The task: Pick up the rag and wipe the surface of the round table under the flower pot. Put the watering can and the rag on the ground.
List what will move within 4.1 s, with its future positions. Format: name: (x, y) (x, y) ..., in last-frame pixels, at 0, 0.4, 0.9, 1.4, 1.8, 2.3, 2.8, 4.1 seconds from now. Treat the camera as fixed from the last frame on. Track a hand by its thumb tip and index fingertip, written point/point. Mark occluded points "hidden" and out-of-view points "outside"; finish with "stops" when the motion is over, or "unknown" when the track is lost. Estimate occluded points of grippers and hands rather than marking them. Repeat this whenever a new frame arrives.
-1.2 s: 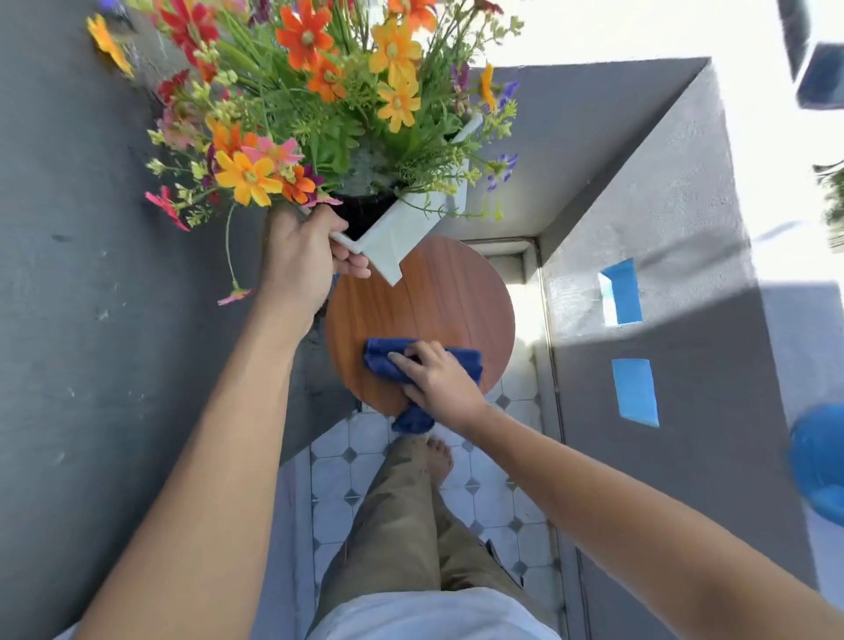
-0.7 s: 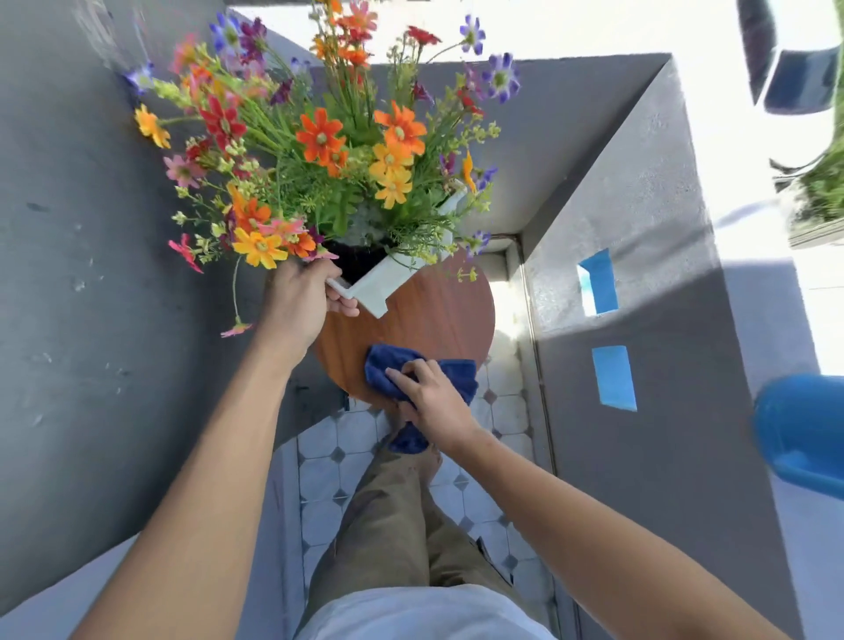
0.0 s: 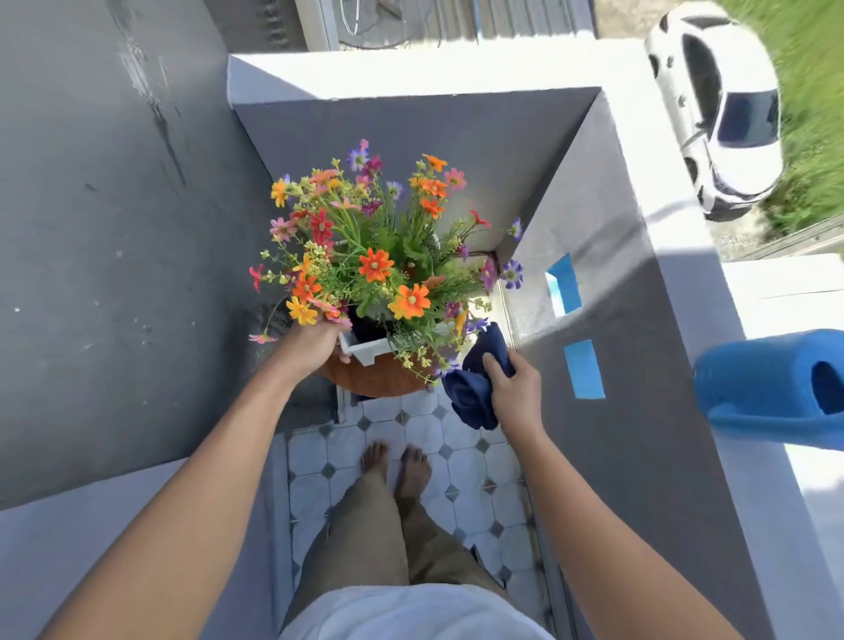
white pot of colorful flowers: (380, 271) (374, 284) (369, 282) (354, 274) (354, 274) (354, 274) (354, 274) hidden
dark blue rag: (477, 379) (464, 399) (491, 418) outside outside outside (780, 375) (500, 359)
blue watering can: (778, 388) (778, 388) (778, 388) (778, 388) (819, 385) (749, 365) (555, 305) (457, 345)
left hand: (342, 321)/(351, 324) (321, 327)/(324, 347) (346, 377)/(331, 387) outside outside outside (644, 286)/(643, 319) (471, 342)/(466, 349)
right hand: (490, 359)/(487, 368) (480, 378)/(475, 389) (515, 404)/(508, 406) outside outside outside (828, 344)/(800, 346) (515, 367)/(512, 357)

